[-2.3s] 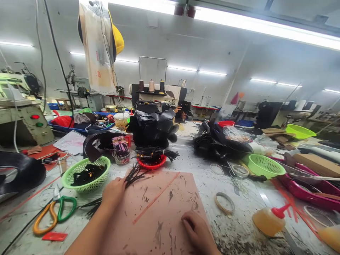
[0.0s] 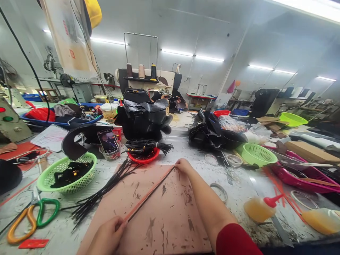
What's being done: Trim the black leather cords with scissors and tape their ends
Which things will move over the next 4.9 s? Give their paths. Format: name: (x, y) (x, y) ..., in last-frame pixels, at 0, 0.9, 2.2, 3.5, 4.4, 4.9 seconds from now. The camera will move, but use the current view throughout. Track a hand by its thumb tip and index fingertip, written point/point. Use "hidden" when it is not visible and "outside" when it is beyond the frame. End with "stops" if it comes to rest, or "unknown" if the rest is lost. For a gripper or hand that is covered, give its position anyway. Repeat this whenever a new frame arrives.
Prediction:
scissors with orange and green handles: (35, 210) (35, 210) (35, 210) (15, 249) (127, 233) (129, 246)
single black leather cord: (151, 193) (155, 195) (109, 188) outside (105, 235) (106, 249)
left hand: (126, 221)/(124, 231) (126, 231)/(127, 233) (87, 212)/(86, 198) outside outside (114, 254)/(125, 247)

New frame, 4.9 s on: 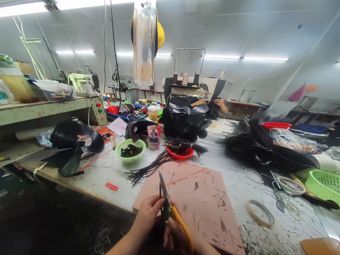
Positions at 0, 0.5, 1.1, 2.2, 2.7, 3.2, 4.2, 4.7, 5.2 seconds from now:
scissors with orange and green handles: (169, 206) (165, 209) (167, 206) (180, 201) (201, 184) (219, 174) (232, 171) (212, 162) (211, 163)
single black leather cord: (160, 195) (154, 189) (142, 201) (162, 202) (173, 195) (187, 195) (195, 188) (183, 177) (182, 179)
left hand: (167, 199)/(171, 201) (154, 190)/(154, 186) (144, 200)/(144, 210) (159, 202)/(158, 212) (156, 203)/(157, 212) unknown
right hand: (167, 219)/(161, 200) (159, 225)/(159, 202) (163, 217)/(161, 198) (169, 206)/(173, 184) (193, 184)/(197, 172) (206, 174)/(212, 166) (220, 170)/(226, 162) (211, 165)/(210, 156) (212, 166)/(211, 158)

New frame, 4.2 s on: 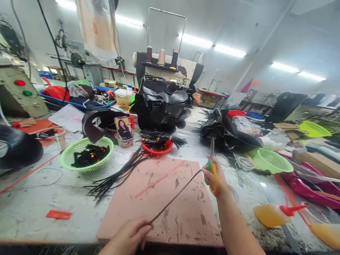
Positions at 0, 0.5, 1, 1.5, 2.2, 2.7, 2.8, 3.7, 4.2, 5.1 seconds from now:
scissors with orange and green handles: (212, 168) (190, 156) (189, 156) (190, 160) (190, 159) (209, 191) (216, 189) (215, 195) stops
single black leather cord: (177, 195) (162, 180) (162, 181) (164, 184) (164, 183) (174, 179) (172, 179) (193, 184) (196, 194) (189, 198)
roll of beige tape: (231, 196) (231, 196) (231, 196) (231, 196) (231, 196) (231, 196) (231, 196) (218, 192) (208, 204) (210, 214)
left hand: (150, 226)/(153, 233) (136, 198)/(137, 202) (135, 200)/(136, 205) (133, 206)/(137, 209) (133, 207)/(136, 208) (149, 205)/(146, 206) (151, 203)/(147, 204) (192, 198)/(187, 196) (196, 211)/(193, 214) (188, 210)/(184, 209)
right hand: (201, 169)/(206, 158) (190, 160)/(188, 151) (190, 160)/(189, 152) (191, 163)/(191, 155) (192, 163)/(191, 154) (206, 194)/(204, 182) (213, 191)/(213, 182) (220, 192)/(218, 194) (197, 203)/(198, 205) (195, 218)/(193, 208)

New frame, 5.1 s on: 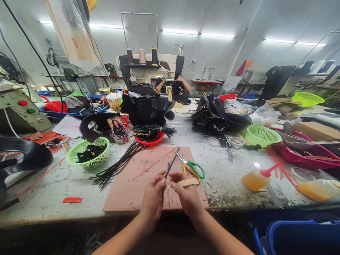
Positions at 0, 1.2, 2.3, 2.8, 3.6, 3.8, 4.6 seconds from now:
single black leather cord: (168, 171) (170, 174) (173, 184) (177, 183) (175, 178) (164, 162) (156, 160)
roll of beige tape: (188, 182) (187, 181) (191, 185) (194, 187) (198, 177) (217, 166) hidden
left hand: (167, 180)/(164, 180) (168, 182)/(168, 185) (173, 189)/(170, 192) (175, 193)/(174, 197) (170, 189)/(168, 196) (161, 180)/(156, 184) (155, 176)/(151, 179)
right hand: (172, 184)/(171, 178) (170, 182)/(174, 178) (172, 188)/(171, 187) (174, 191)/(175, 194) (184, 174)/(181, 177) (202, 164)/(198, 165) (207, 166)/(210, 169)

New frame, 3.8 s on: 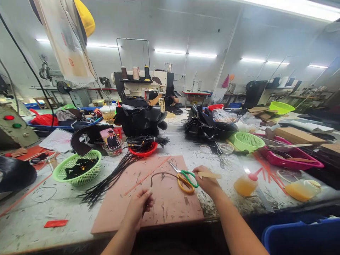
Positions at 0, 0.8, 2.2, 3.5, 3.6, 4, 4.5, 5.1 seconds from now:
scissors with orange and green handles: (182, 176) (182, 176) (164, 221) (183, 177) (183, 177) (184, 182) stops
single black leather cord: (158, 174) (151, 172) (143, 185) (147, 171) (146, 172) (138, 179) (125, 196) (126, 192)
roll of beige tape: (209, 175) hidden (219, 192) stops
left hand: (155, 193)/(150, 198) (149, 190)/(145, 193) (142, 202)/(141, 205) (141, 206)/(144, 206) (137, 207)/(141, 206) (122, 213)/(128, 210) (91, 223)/(93, 223) (91, 239)/(98, 238)
right hand: (196, 174)/(192, 175) (201, 176)/(204, 179) (165, 234)/(162, 219) (184, 181)/(185, 172) (185, 179)/(185, 172) (145, 194)/(137, 187) (135, 186)/(133, 186) (108, 226)/(102, 233)

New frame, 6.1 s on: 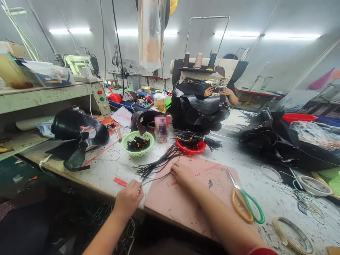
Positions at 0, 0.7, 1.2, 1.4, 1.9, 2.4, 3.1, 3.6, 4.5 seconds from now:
scissors with orange and green handles: (241, 196) (236, 190) (259, 192) (238, 204) (219, 199) (232, 159) (227, 157) stops
single black leather cord: (158, 178) (142, 178) (182, 213) (195, 215) (199, 204) (192, 171) (192, 174) (194, 174) (198, 175)
left hand: (139, 188)/(141, 190) (140, 185)/(139, 191) (190, 201)/(187, 207) (204, 206)/(201, 211) (197, 208)/(196, 216) (167, 177)/(166, 179) (170, 182)/(169, 185) (169, 183)/(169, 186) (171, 185)/(172, 189)
right hand: (171, 172)/(169, 172) (235, 190)/(230, 186) (248, 187)/(249, 178) (229, 195)/(222, 180) (212, 200)/(209, 183) (228, 163)/(227, 152) (225, 161)/(224, 153) (227, 162)/(225, 153) (227, 163)/(227, 155)

